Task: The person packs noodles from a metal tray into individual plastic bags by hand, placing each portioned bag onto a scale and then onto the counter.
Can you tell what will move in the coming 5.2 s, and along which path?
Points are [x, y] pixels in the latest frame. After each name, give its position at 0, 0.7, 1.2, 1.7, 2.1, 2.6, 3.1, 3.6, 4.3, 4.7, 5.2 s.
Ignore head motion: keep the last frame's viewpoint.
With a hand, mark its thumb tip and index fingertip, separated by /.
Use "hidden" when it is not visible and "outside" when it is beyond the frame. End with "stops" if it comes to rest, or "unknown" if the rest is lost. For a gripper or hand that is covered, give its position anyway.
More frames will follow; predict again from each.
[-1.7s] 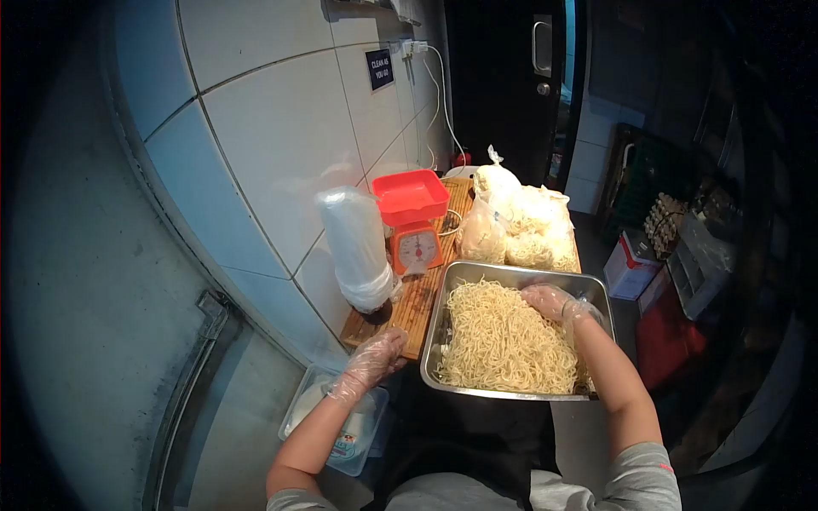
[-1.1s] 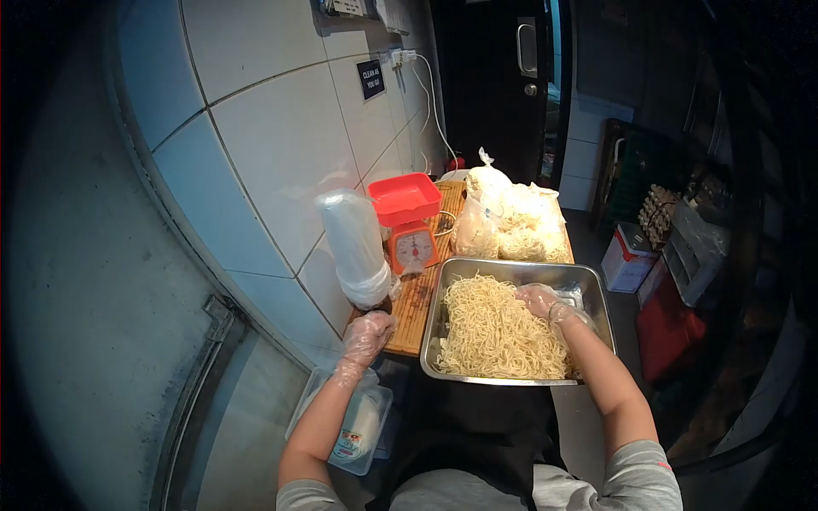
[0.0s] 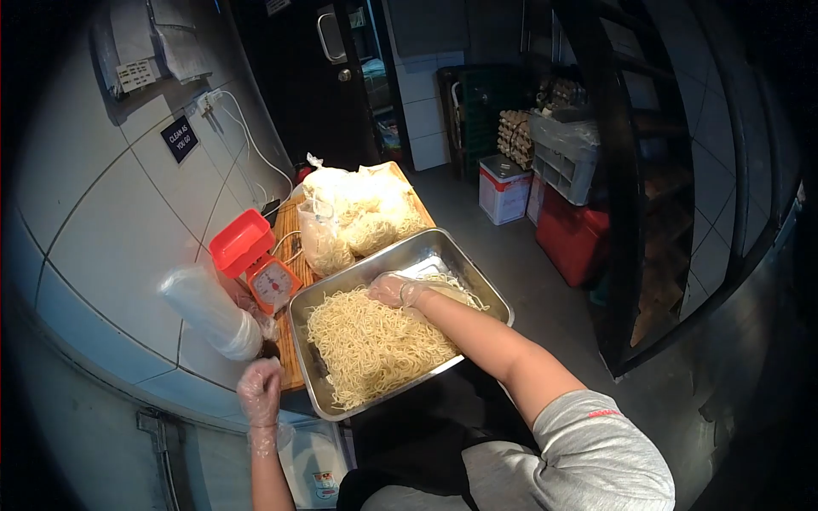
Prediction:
left hand: [277, 374]/[276, 369] [372, 313]/[358, 301] [385, 341]/[374, 307] [382, 322]/[373, 297] [383, 308]/[372, 289] [374, 271]/[365, 259] [362, 240]/[349, 223] [357, 209]/[342, 207] [353, 256]/[343, 252] [354, 270]/[345, 265] [326, 214]/[316, 207]
right hand: [372, 297]/[377, 300] [368, 293]/[376, 297] [384, 294]/[380, 296] [372, 289]/[380, 285] [372, 285]/[384, 286] [360, 265]/[372, 256] [366, 244]/[370, 238] [326, 169]/[325, 159] [311, 142]/[313, 118] [321, 112]/[324, 104] [374, 180]/[372, 176]

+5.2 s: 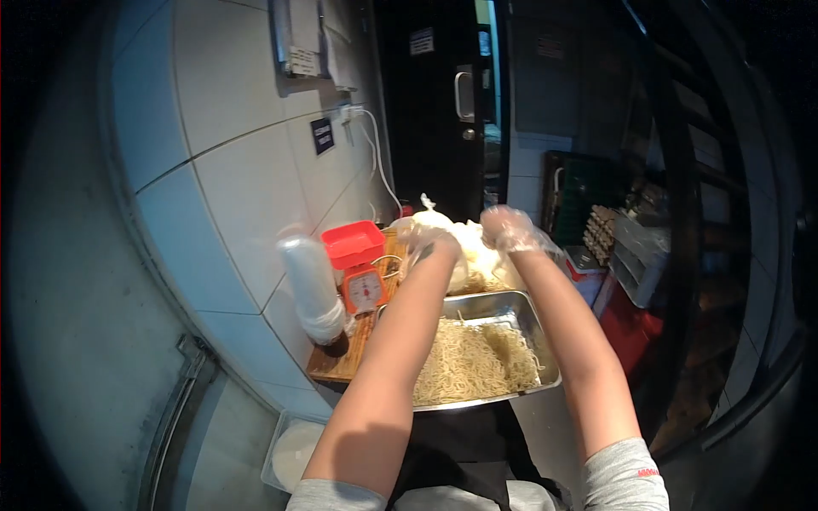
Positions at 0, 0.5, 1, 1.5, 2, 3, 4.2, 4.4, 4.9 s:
left hand: [442, 247]/[434, 238] [538, 216]/[536, 215] [458, 159]/[465, 153] [448, 252]/[447, 237] [457, 381]/[465, 337] [334, 268]/[339, 241] [318, 227]/[314, 227] [323, 244]/[311, 242] [308, 212]/[304, 214]
right hand: [490, 233]/[488, 229] [369, 277]/[370, 276] [483, 216]/[484, 220] [469, 184]/[469, 181] [476, 284]/[471, 273] [452, 370]/[438, 324] stops

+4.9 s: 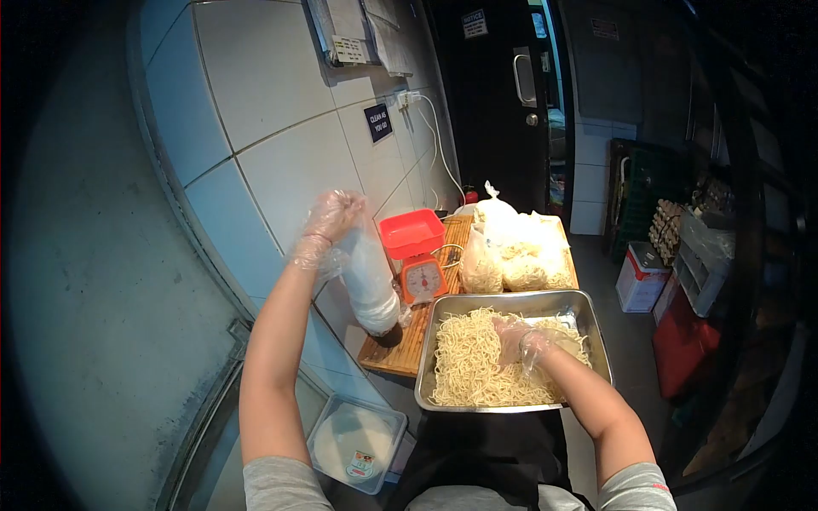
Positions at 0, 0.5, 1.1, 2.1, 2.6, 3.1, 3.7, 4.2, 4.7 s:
clear plastic portion bag: [358, 236] [436, 229] [499, 292] [479, 290] [479, 292] [479, 293] [498, 275] [529, 283] [514, 291]
handful of yellow noodles: hidden hidden hidden [553, 289] [553, 312] [572, 219] [530, 326] [542, 329] [523, 316]
left hand: [361, 203]/[357, 205] [402, 168]/[403, 164] [480, 308]/[485, 289] [464, 322]/[461, 301] [465, 322]/[462, 302] [465, 324]/[462, 303] [478, 285]/[479, 266] [516, 308]/[545, 278] [509, 309]/[520, 274]
right hand: [501, 370]/[498, 321] [467, 304]/[487, 231] [495, 296]/[500, 286] [556, 287]/[551, 271] [559, 307]/[551, 289] [567, 218]/[554, 204] [536, 324]/[531, 312] [537, 320]/[529, 312] [508, 296]/[510, 302]

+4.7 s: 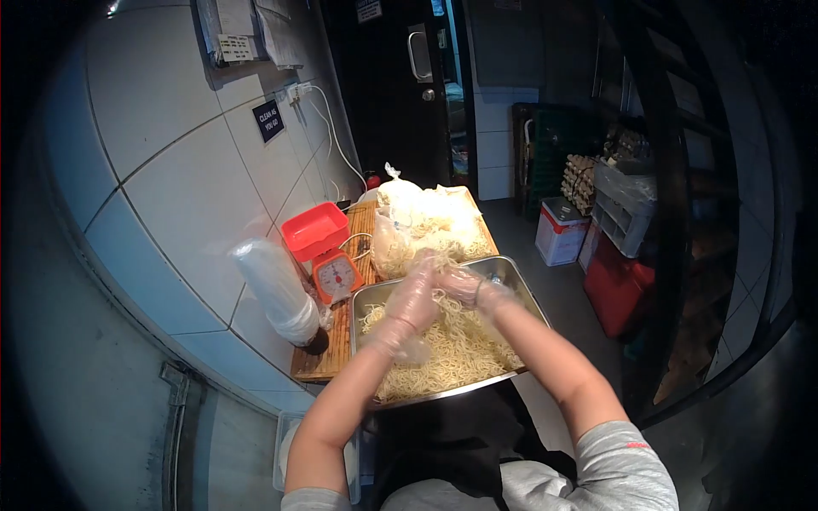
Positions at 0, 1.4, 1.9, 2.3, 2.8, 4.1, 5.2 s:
clear plastic portion bag: [432, 271] [390, 289] [392, 276] [337, 214] [322, 201] [381, 216] [411, 289]
handful of yellow noodles: [447, 294] [396, 293] [394, 285] [341, 230] [323, 214] [380, 238] [411, 305]
small pinch of yellow noodles: hidden hidden hidden hidden hidden [459, 240] [414, 277]
left hand: [431, 290]/[435, 252] [398, 288]/[392, 271] [383, 264]/[386, 247] [322, 176]/[331, 162] [309, 190]/[303, 180] [364, 196]/[362, 176] [399, 280]/[398, 251]
right hand: [426, 278]/[430, 283] [451, 320]/[458, 318] [419, 317]/[414, 269] [450, 330]/[451, 311] [448, 331]/[447, 310] [461, 210]/[453, 206] [427, 277]/[421, 257]

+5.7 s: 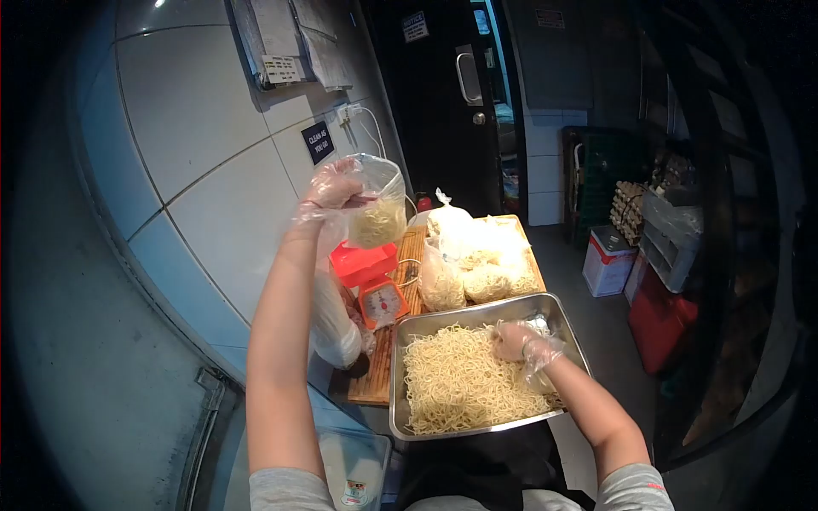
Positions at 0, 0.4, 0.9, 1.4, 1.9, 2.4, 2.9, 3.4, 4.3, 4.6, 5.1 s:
clear plastic portion bag: [374, 208] [375, 239] [386, 250] [384, 223] [475, 241] [473, 251] stops
clear plastic portion bag: hidden hidden hidden hidden hidden hidden [309, 279] [262, 266] [471, 292] [447, 318] [437, 316]
handful of yellow noodles: [376, 224] [373, 246] [381, 251] [380, 233] [475, 254] [473, 257] stops
left hand: [361, 185]/[359, 162] [360, 239]/[356, 208] [378, 268]/[374, 257] [380, 206]/[382, 196] [474, 222]/[473, 212] [484, 256]/[479, 230] [333, 272]/[309, 269] [264, 216]/[263, 222] [474, 328]/[484, 304] [431, 332]/[433, 309] [420, 326]/[418, 306]
right hand: [491, 351]/[494, 341] [492, 350]/[495, 344] [494, 350]/[496, 346] [499, 349]/[495, 348] [492, 351]/[495, 350] [496, 354]/[496, 349] [487, 351]/[493, 343] [489, 352]/[496, 345] [489, 294]/[488, 281] [498, 361]/[511, 306] [506, 359]/[498, 330]

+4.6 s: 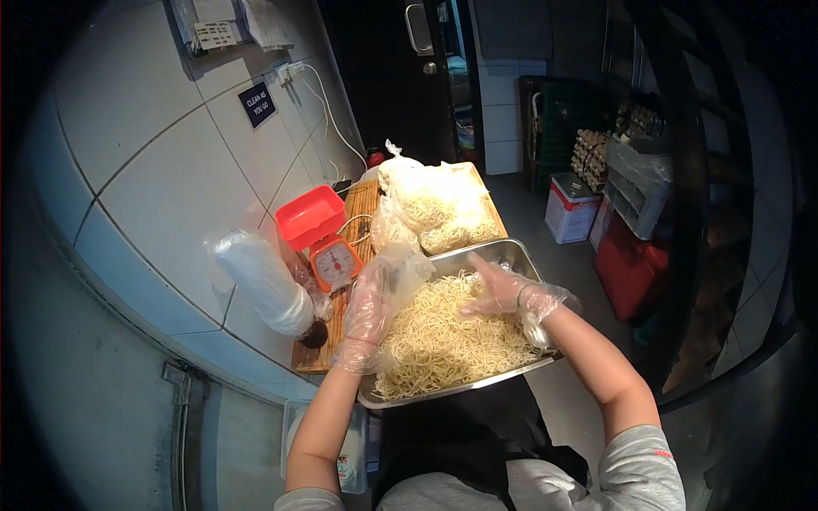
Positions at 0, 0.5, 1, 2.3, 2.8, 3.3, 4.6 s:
clear plastic portion bag: [403, 272] [392, 270] [383, 246] [413, 247] [417, 241] [406, 266] [428, 293]
handful of yellow noodles: hidden [458, 305] [460, 269] [474, 284] [467, 279] [438, 277] hidden
left hand: [387, 289]/[386, 263] [375, 284]/[371, 262] [369, 246]/[366, 229] [398, 254]/[398, 234] [445, 284]/[452, 238] [434, 296]/[443, 251] [444, 282]/[437, 275]
right hand: [463, 314]/[471, 254] [471, 312]/[460, 281] [478, 267]/[458, 236] [471, 285]/[459, 258] [463, 269]/[459, 261] [431, 279]/[429, 272] [447, 290]/[448, 265]

